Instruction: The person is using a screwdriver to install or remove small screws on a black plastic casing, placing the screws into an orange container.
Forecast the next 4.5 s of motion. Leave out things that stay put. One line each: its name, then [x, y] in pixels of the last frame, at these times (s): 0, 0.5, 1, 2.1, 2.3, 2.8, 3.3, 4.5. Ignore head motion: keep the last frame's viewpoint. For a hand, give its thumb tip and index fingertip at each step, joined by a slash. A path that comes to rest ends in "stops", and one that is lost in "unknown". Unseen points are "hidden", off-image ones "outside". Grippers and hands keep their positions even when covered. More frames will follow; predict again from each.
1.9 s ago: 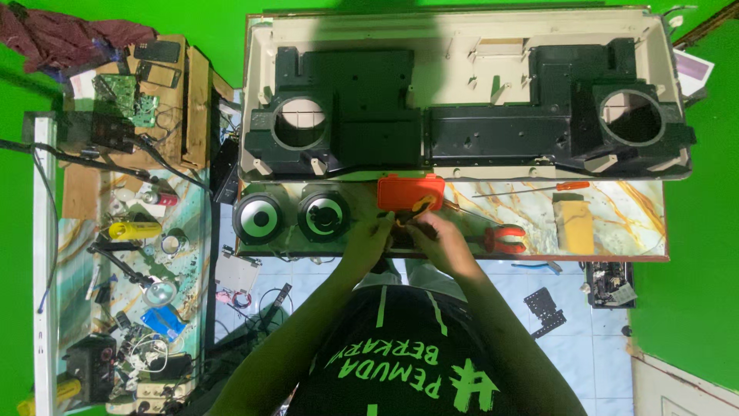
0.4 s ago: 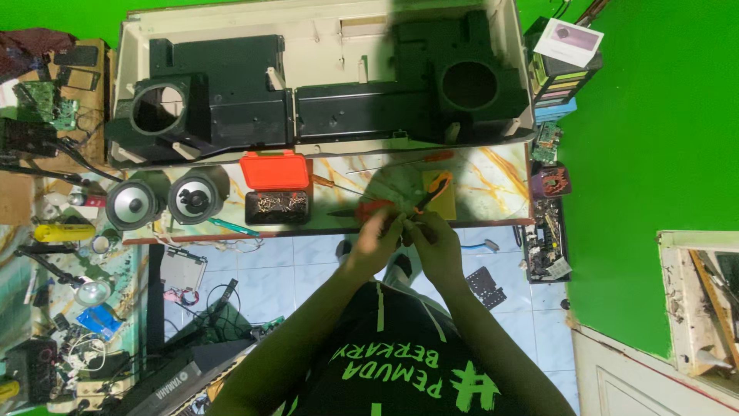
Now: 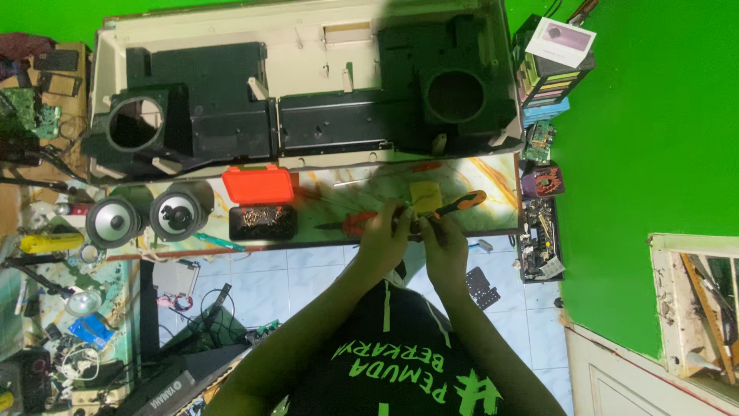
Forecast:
long screwdriver with orange and black handle: [453, 207] [473, 180] [477, 169] [555, 171] [551, 172] [558, 159] [579, 133] [589, 136]
small metal screw: hidden hidden hidden hidden hidden hidden [455, 141] [467, 130]
left hand: [409, 213]/[405, 207] [400, 176]/[398, 171] [391, 171]/[388, 167] [436, 159]/[433, 154] [434, 164]/[434, 156] [444, 155]/[442, 149] [447, 142]/[444, 138] [455, 129]/[461, 132]
right hand: [423, 224]/[422, 217] [418, 188]/[421, 184] [408, 184]/[408, 181] [464, 164]/[460, 159] [462, 165]/[460, 157] [470, 155]/[462, 149] [481, 141]/[483, 137] [487, 133]/[485, 128]

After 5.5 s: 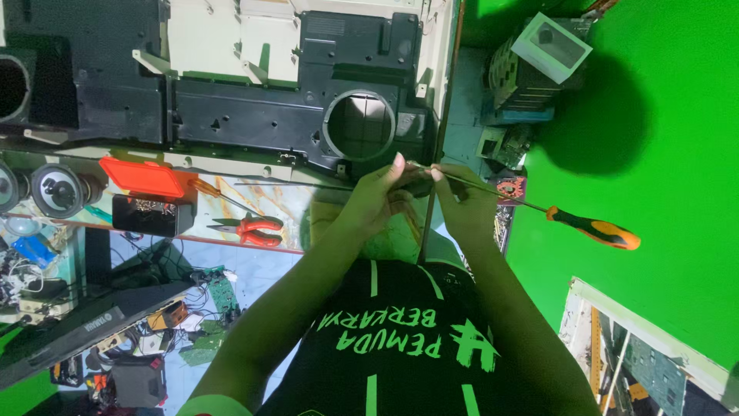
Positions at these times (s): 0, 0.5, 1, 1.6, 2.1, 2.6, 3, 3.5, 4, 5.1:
long screwdriver with orange and black handle: [540, 209] [546, 204] [523, 189] [512, 181] [501, 172] [497, 162] [499, 161] [502, 157] [500, 154] [495, 154]
small metal screw: [415, 165] [431, 161] hidden hidden hidden hidden hidden hidden hidden hidden
left hand: [396, 156]/[417, 168] [394, 160]/[392, 154] [399, 159]/[398, 150] [400, 156]/[397, 150] [428, 167]/[437, 162] [462, 170]/[477, 158] [466, 167]/[480, 158] [475, 164]/[486, 155] [474, 160]/[484, 154] [468, 161]/[482, 151]
right hand: [434, 176]/[436, 166] [449, 173]/[452, 165] [440, 169]/[444, 163] [440, 167]/[443, 161] [439, 168]/[442, 158] [444, 170]/[446, 168] [448, 169]/[450, 168] [447, 168]/[449, 161] stops

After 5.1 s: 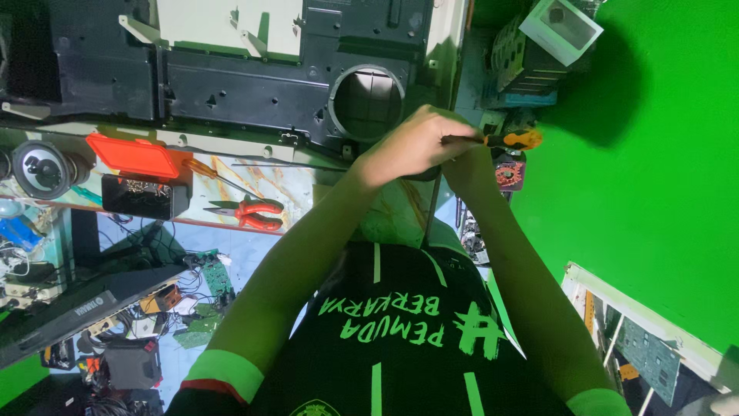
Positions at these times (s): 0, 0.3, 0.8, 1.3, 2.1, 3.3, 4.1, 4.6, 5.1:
long screwdriver with orange and black handle: [494, 141] [482, 139] [470, 148] [466, 141] [467, 140] [469, 141] [462, 145] [475, 139] [480, 134]
left hand: [469, 147]/[483, 137] [462, 147]/[473, 135] [443, 154]/[462, 146] [443, 150]/[462, 142] [450, 151]/[461, 140] [458, 154]/[461, 125] [461, 158]/[466, 136] [457, 150]/[461, 129] [470, 160]/[472, 128]
right hand: [442, 156]/[444, 152] [444, 155]/[442, 149] [438, 159]/[444, 146] [487, 167]/[503, 126] [475, 152]/[473, 126] [455, 151]/[473, 125] [471, 150]/[460, 128] [460, 143]/[479, 120] [477, 137]/[478, 118]

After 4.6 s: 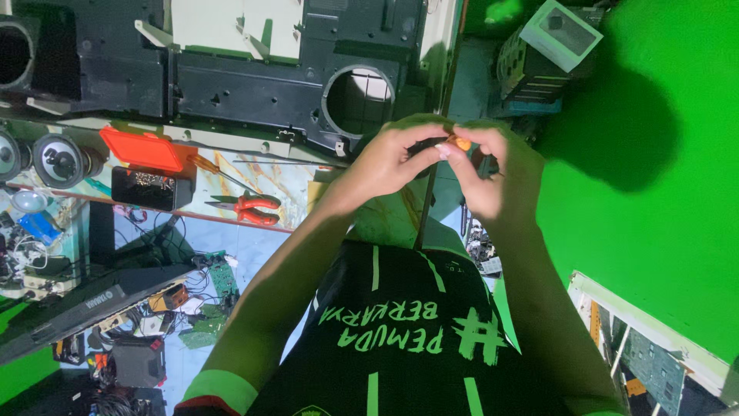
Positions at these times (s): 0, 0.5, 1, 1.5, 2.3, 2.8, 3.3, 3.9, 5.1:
long screwdriver with orange and black handle: [457, 143] [458, 138] [440, 152] [441, 152] [444, 141] [454, 151] [454, 145] [450, 140] [443, 134]
right hand: [440, 146]/[458, 124] [456, 141]/[457, 123] [443, 162]/[432, 133] [438, 166]/[447, 139] [447, 150]/[442, 131] [448, 165]/[439, 129] [448, 158]/[446, 124] [452, 143]/[455, 119] [442, 143]/[449, 119]

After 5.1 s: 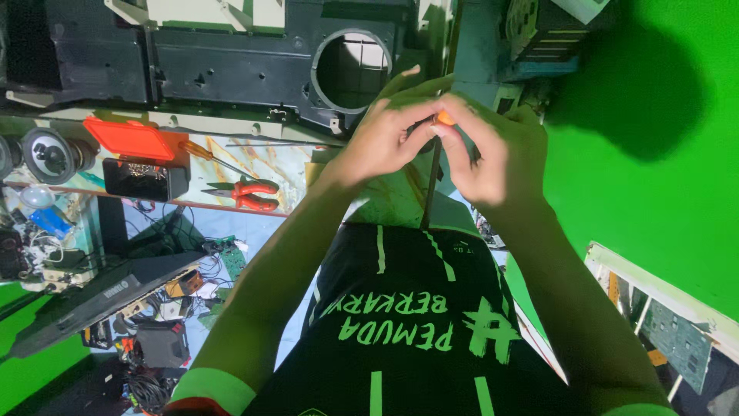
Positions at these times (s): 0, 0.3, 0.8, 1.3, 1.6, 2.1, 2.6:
long screwdriver with orange and black handle: [443, 118] [456, 119] [452, 112] [459, 114] [462, 114] [460, 118] [466, 125]
left hand: [437, 127]/[449, 101] [444, 130]/[456, 114] [444, 126]/[452, 105] [447, 124]/[453, 105] [448, 126]/[457, 108] [453, 132]/[457, 106] [453, 132]/[462, 115]
right hand: [442, 128]/[448, 102] [449, 131]/[450, 105] [448, 127]/[438, 97] [451, 123]/[453, 99] [450, 125]/[456, 106] [458, 125]/[452, 105] [463, 127]/[461, 111]

